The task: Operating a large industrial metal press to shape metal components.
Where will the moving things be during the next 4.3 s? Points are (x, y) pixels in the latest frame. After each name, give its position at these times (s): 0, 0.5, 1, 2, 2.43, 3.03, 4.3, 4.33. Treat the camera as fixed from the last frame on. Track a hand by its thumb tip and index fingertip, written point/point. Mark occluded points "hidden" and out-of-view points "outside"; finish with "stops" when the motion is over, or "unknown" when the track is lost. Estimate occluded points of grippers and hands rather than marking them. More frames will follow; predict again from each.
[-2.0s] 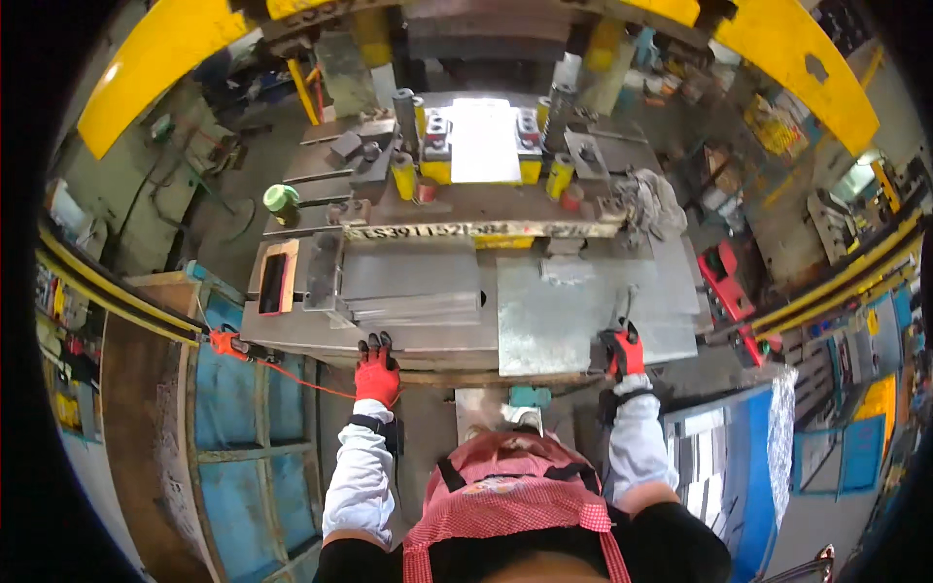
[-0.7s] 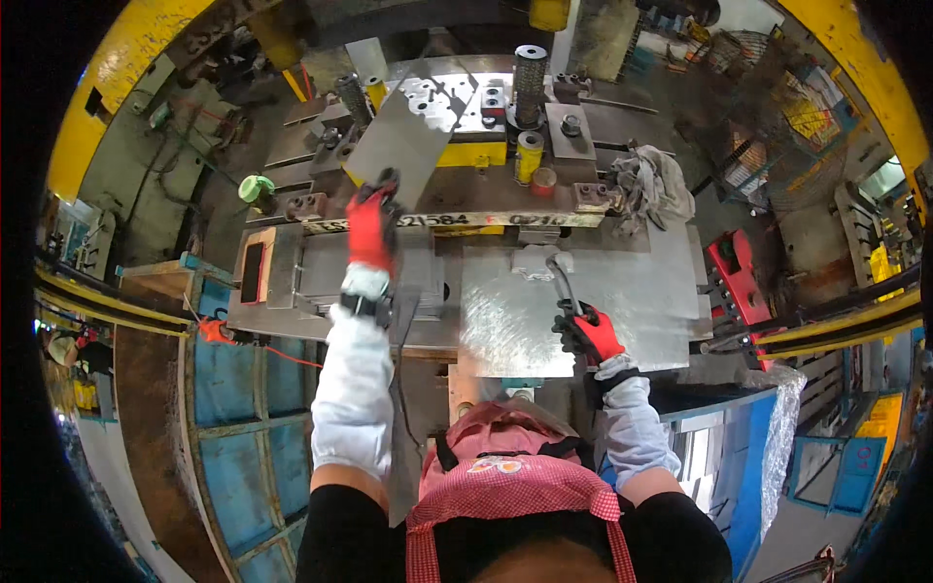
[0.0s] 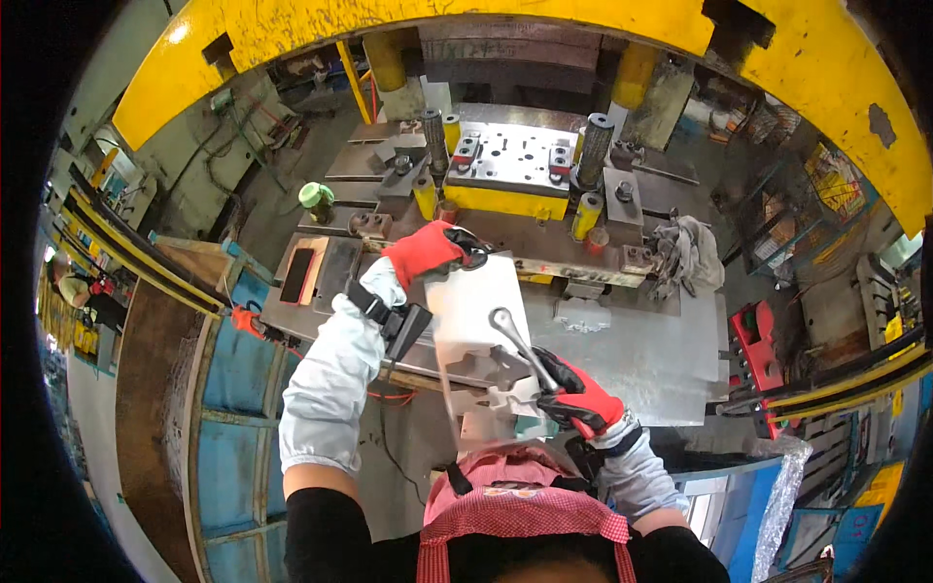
metal pickup tool with ring end: (526, 351) (555, 227) (553, 190) (629, 331) (633, 349) stops
rectangular metal sheet: (485, 350) (514, 234) (510, 189) stops
left hand: (463, 262)/(477, 252) (425, 207)/(461, 211) (487, 238)/(515, 236) (489, 232)/(512, 230) stops
right hand: (543, 402)/(535, 351) (553, 253)/(550, 228) (550, 209)/(550, 209) (610, 352)/(621, 333) (621, 357)/(623, 351) stops

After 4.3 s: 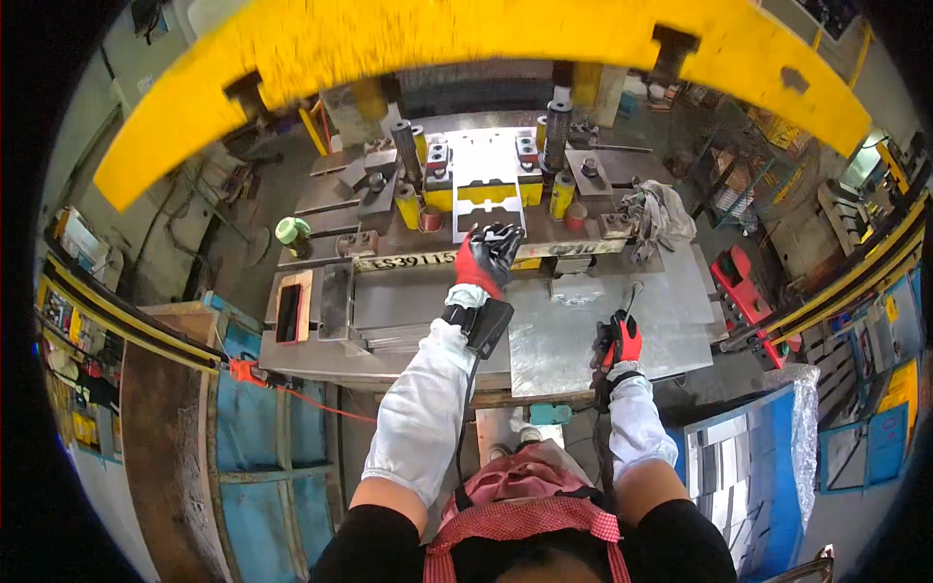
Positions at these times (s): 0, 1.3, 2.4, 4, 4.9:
metal pickup tool with ring end: (628, 308) (588, 285) (606, 304) (553, 307) (503, 260)
rectangular metal sheet: (485, 184) (337, 444) hidden hidden hidden
rectangular metal sheet: (402, 300) (402, 300) (402, 300) (502, 205) (485, 184)
small stamped metal piece: hidden (548, 248) (571, 288) stops
left hand: (476, 227)/(496, 223) (334, 516)/(323, 501) (413, 439)/(415, 430) (479, 236)/(484, 238) (464, 229)/(467, 229)
right hand: (619, 317)/(617, 319) (599, 309)/(592, 295) (613, 323)/(605, 315) (577, 345)/(560, 322) (522, 282)/(511, 282)

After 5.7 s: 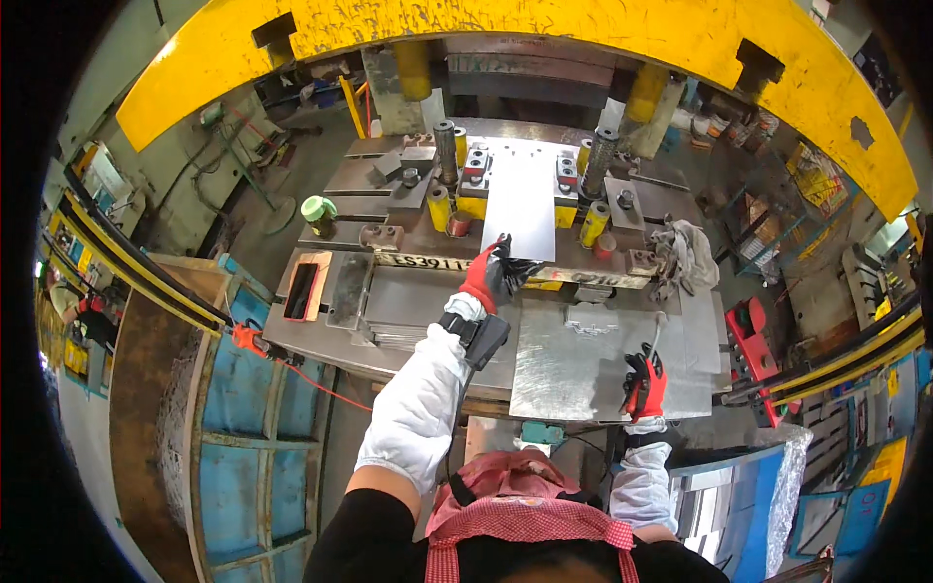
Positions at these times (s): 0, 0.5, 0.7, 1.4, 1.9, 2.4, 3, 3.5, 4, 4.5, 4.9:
metal pickup tool with ring end: (655, 347) (666, 360) (667, 359) (668, 359) (668, 357) (666, 357) (667, 358) (635, 302) (572, 184) (615, 341) (643, 349)
right hand: (644, 358)/(647, 346) (655, 365)/(658, 359) (655, 365)/(658, 360) (657, 363)/(657, 363) (656, 363)/(657, 359) (655, 362)/(659, 358) (653, 363)/(657, 357) (620, 326)/(632, 299) (573, 210)/(564, 211) (613, 367)/(609, 352) (629, 372)/(629, 358)

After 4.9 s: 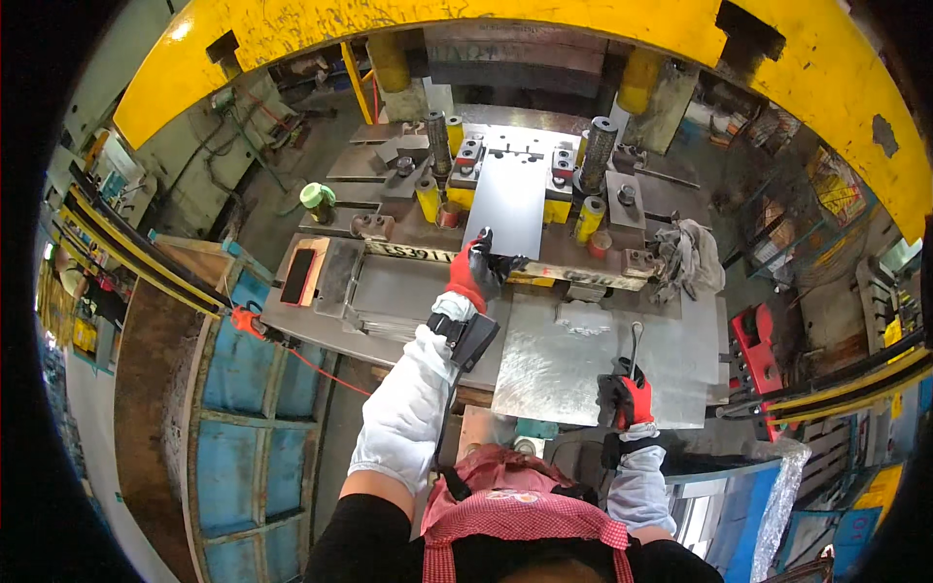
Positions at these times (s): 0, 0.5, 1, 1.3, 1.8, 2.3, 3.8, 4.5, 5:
metal pickup tool with ring end: (634, 353) (634, 358) (653, 366) (655, 366) (654, 364) (654, 365) (654, 376) (536, 178) (617, 340)
rectangular metal sheet: (510, 197) (508, 181) (517, 172) stops
left hand: (482, 230)/(494, 230) (491, 207)/(503, 213) (479, 198)/(494, 199) (424, 312)/(425, 296) (405, 376)/(401, 351) (405, 372)/(400, 352) (403, 372)/(400, 353) (453, 347)/(440, 318) (507, 199)/(522, 198)
right hand: (617, 376)/(620, 361) (621, 376)/(622, 369) (629, 376)/(635, 363) (635, 377)/(639, 365) (640, 374)/(642, 365) (640, 371)/(641, 367) (650, 381)/(634, 376) (536, 192)/(536, 193) (617, 374)/(611, 357)

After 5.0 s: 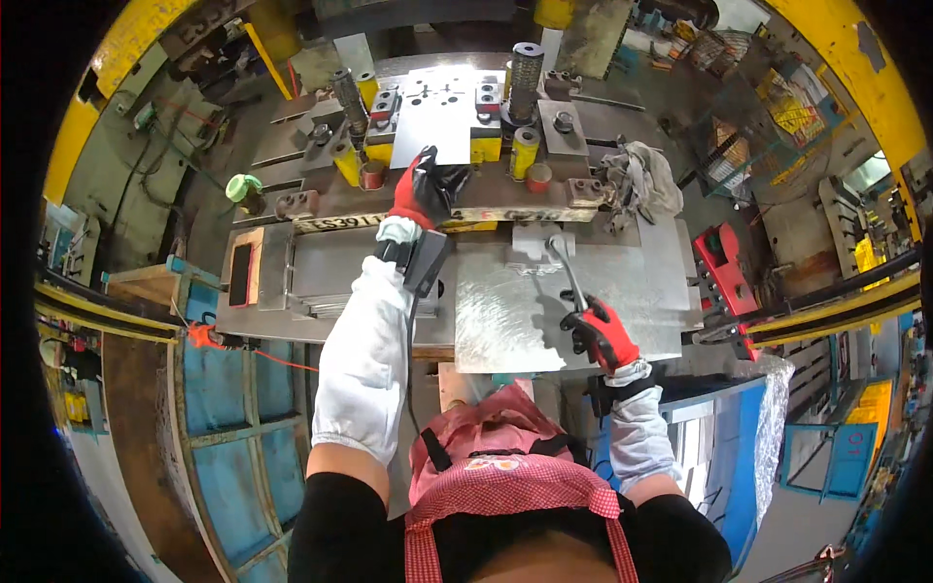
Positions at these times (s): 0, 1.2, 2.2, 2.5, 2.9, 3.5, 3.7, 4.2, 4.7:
metal pickup tool with ring end: (571, 278) (519, 237) (581, 240) (627, 313) (626, 309) stops
rectangular metal sheet: (434, 120) (473, 255) (438, 136) stops
left hand: (427, 147)/(443, 143) (372, 153)/(413, 153) (408, 188)/(434, 181) (414, 185)/(434, 179) (417, 184)/(437, 178) (420, 181)/(438, 176) (417, 182)/(431, 177) (421, 184)/(435, 180) (412, 181)/(434, 179)
right hand: (577, 316)/(569, 297) (527, 291)/(516, 258) (558, 252)/(572, 231) (613, 314)/(607, 314) (614, 313)/(608, 311) (613, 312)/(609, 312) (612, 312)/(610, 312) (611, 311)/(612, 307) (608, 313)/(603, 317)

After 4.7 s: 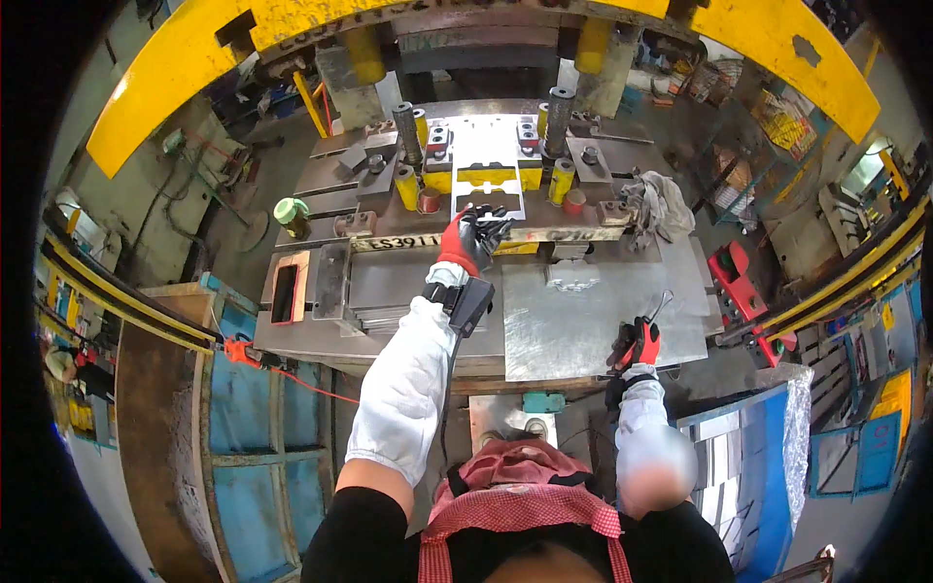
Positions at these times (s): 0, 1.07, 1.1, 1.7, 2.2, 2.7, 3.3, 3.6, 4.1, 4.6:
metal pickup tool with ring end: (655, 313) (570, 293) (575, 300) (600, 291) (491, 253) (504, 287) (551, 246) (542, 229) (606, 245) (658, 312)
rectangular metal sheet: (485, 166) (319, 405) (295, 426) hidden hidden hidden hidden hidden hidden hidden
rectangular metal sheet: (392, 280) (392, 280) (392, 280) (392, 280) (392, 280) (417, 289) (500, 159) (494, 147) (480, 163) (477, 164)
small stamped metal piece: hidden (531, 268) (538, 279) (566, 274) hidden hidden hidden hidden hidden hidden
left hand: (467, 206)/(486, 205) (306, 461)/(300, 450) (289, 461)/(284, 450) (282, 397)/(295, 393) (427, 386)/(439, 377) (413, 326)/(419, 326) (463, 191)/(466, 189) (445, 209)/(466, 203) (462, 208)/(477, 211) (464, 207)/(479, 211)
right hand: (640, 322)/(635, 327) (588, 322)/(576, 311) (592, 327)/(581, 318) (609, 310)/(600, 307) (510, 265)/(507, 262) (533, 306)/(523, 293) (567, 277)/(554, 270) (563, 257)/(555, 259) (602, 273)/(599, 264) (648, 318)/(644, 322)

